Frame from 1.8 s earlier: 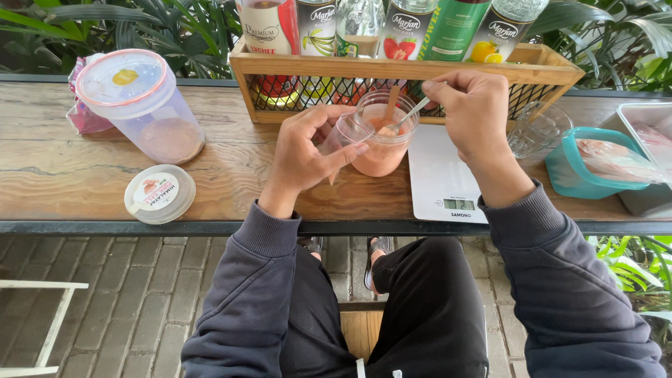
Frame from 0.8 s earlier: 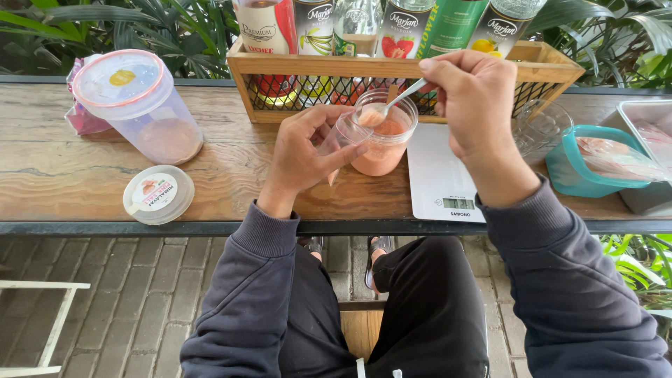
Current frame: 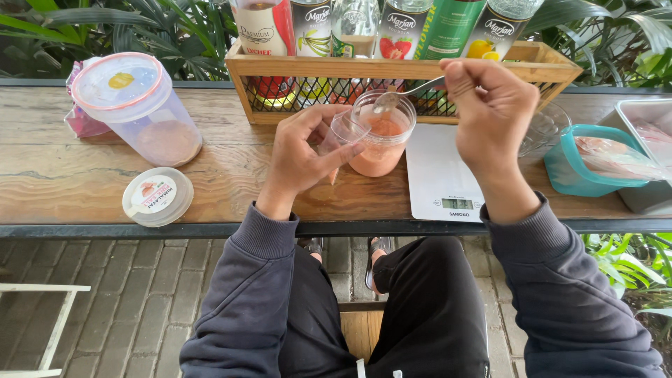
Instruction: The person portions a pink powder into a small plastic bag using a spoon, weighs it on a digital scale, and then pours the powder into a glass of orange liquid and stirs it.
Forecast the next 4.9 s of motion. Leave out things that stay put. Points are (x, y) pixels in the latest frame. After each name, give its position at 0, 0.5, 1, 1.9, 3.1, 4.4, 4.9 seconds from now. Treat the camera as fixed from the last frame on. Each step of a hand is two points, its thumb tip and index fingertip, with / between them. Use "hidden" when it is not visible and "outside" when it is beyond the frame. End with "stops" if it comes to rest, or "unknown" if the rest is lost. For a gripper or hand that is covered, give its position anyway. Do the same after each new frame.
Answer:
small clear zip bag: (342, 142) (338, 139) (338, 134) (421, 192) (468, 186) (461, 166) (461, 166)
metal spoon: (410, 92) (393, 121) (396, 119) (400, 115) stops
left hand: (361, 144)/(349, 113) (360, 141)/(346, 110) (359, 137)/(340, 103) (430, 183)/(427, 174) (453, 166)/(452, 169) (322, 313)/(320, 283) (428, 377)/(453, 363)
right hand: (447, 65)/(445, 65) (392, 96)/(409, 67) (341, 144)/(349, 140) (442, 177)/(445, 177) (495, 165)/(500, 179) (532, 175)/(530, 159) (528, 177)/(525, 163)

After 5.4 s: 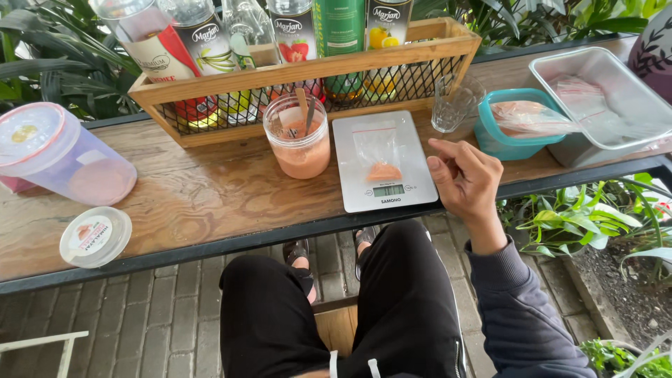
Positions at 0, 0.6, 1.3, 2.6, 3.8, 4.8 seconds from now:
small clear zip bag: (378, 154) (378, 154) (378, 154) (441, 124) (536, 115) (522, 112)
left hand: (318, 357)/(340, 354) (306, 346)/(317, 324) (314, 184)/(320, 171) (304, 173)/(305, 170) (305, 175)/(306, 174) (301, 180)/(307, 181)
right hand: (433, 156)/(432, 144) (432, 155)/(431, 143) (412, 122)/(402, 105) (452, 107)/(451, 102) (555, 110)/(548, 105) (532, 112)/(534, 99)

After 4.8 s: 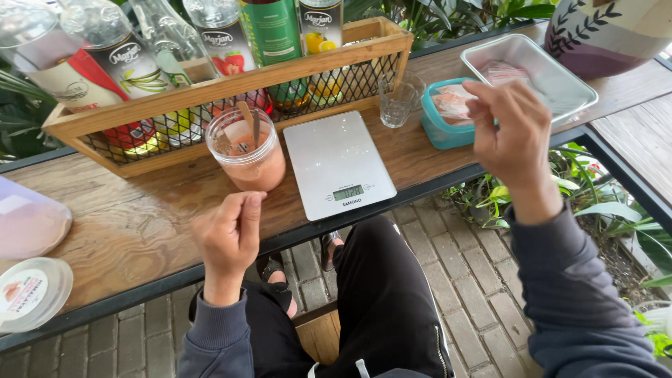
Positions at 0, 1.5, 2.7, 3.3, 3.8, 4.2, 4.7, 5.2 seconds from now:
metal spoon: (256, 129) (256, 129) (256, 129) (275, 98) (279, 105) (266, 118) (256, 124) (249, 128)
clear jar of pink-orange powder: (248, 152) (248, 152) (247, 152) (257, 121) (256, 122) (243, 133) (233, 148) (234, 151)
left hand: (253, 196)/(261, 196) (320, 319)/(320, 298) (222, 202)/(197, 165) (240, 237)/(256, 210) (302, 275)/(284, 225) (306, 281)/(302, 275) (293, 239)/(302, 235) (264, 257)/(295, 239)
right hand: (465, 101)/(465, 90) (421, 290)/(327, 291) (231, 172)/(246, 69) (238, 149)/(263, 34) (233, 156)/(264, 41) (224, 169)/(244, 42) (218, 176)/(223, 78) (256, 338)/(232, 298)

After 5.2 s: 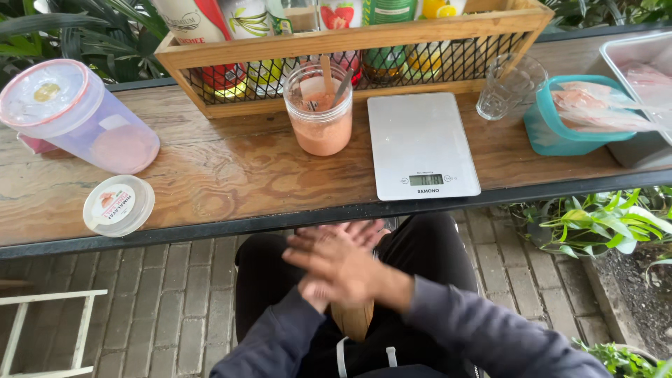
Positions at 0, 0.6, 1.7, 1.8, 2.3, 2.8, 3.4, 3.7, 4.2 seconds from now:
small clear zip bag: (591, 102) (591, 102) (591, 102) (591, 102) (591, 102) (591, 102) (593, 105) (606, 87) (532, 84)
left hand: (314, 225)/(347, 215) (324, 223)/(344, 224) (265, 266)/(252, 252) (316, 307)/(319, 278) (339, 252)/(335, 253) (423, 278)/(419, 240) (356, 248)/(346, 234) (357, 250)/(345, 235) (351, 242)/(345, 240)
right hand: (308, 302)/(290, 257) (338, 242)/(315, 231) (430, 232)/(432, 226) (431, 232)/(435, 238) (508, 225)/(494, 217) (621, 118)/(617, 86) (626, 98)/(631, 90) (637, 67)/(645, 60) (561, 56)/(575, 53)

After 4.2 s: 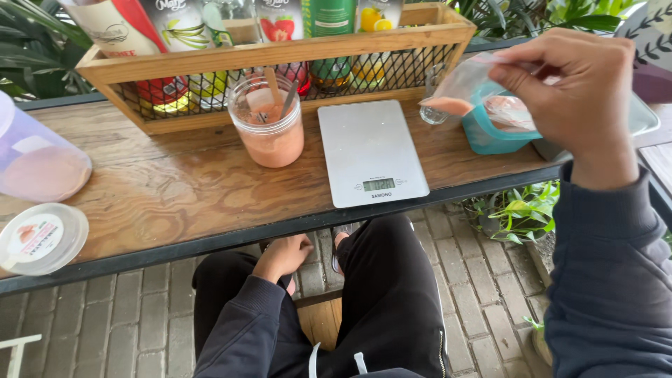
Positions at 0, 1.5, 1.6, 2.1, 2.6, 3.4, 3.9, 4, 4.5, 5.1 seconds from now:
small clear zip bag: (464, 87) (371, 148) (369, 148) (369, 148) (369, 148) (369, 148) (370, 150) (363, 151) (296, 142) (288, 137)
left hand: (314, 248)/(309, 247) (318, 249)/(306, 242) (318, 248)/(306, 242) (317, 234)/(310, 247) (316, 257)/(305, 250) (317, 250)/(306, 245) (319, 249)/(320, 244) (331, 253)/(331, 257) (286, 141)/(265, 102) (283, 129)/(282, 121)
right hand: (486, 62)/(496, 59) (369, 128)/(363, 112) (370, 127)/(365, 104) (416, 132)/(416, 116) (416, 129)/(417, 115) (372, 136)/(365, 106) (372, 128)/(372, 120) (368, 131)/(369, 122) (312, 126)/(315, 117) (304, 130)/(310, 101)

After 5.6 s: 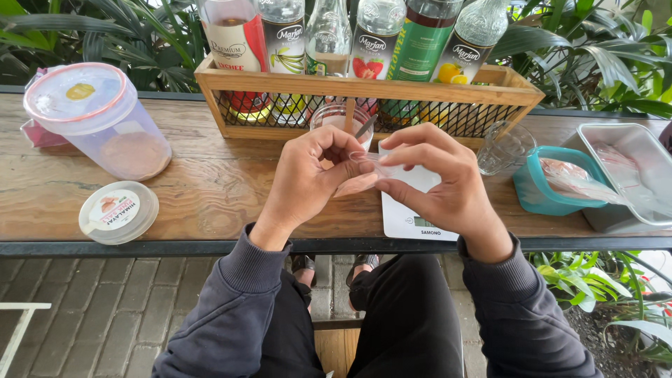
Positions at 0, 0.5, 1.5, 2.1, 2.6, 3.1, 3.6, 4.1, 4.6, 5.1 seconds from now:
small clear zip bag: (362, 173) (381, 166) (390, 130) (393, 108) (358, 125) (353, 121) (355, 113) (354, 116) (348, 122) (352, 126)
clear jar of pink-orange powder: (340, 124) (340, 124) hidden (339, 149) (340, 160) stops
left hand: (373, 167)/(363, 155) (371, 170)/(376, 164) (375, 126)/(371, 128) (352, 169)/(304, 98) (339, 128)/(330, 85) (334, 122)/(335, 118) (330, 121)/(331, 115) (332, 120)/(331, 114) (333, 122)/(332, 118) (333, 125)/(333, 112)
right hand: (373, 181)/(378, 158) (377, 179)/(378, 161) (401, 153)/(390, 145) (403, 114)/(410, 114) (376, 118)/(378, 116) (363, 122)/(360, 103) (376, 112)/(377, 104) (362, 129)/(364, 115) (356, 134)/(361, 132) (358, 126)/(360, 121)

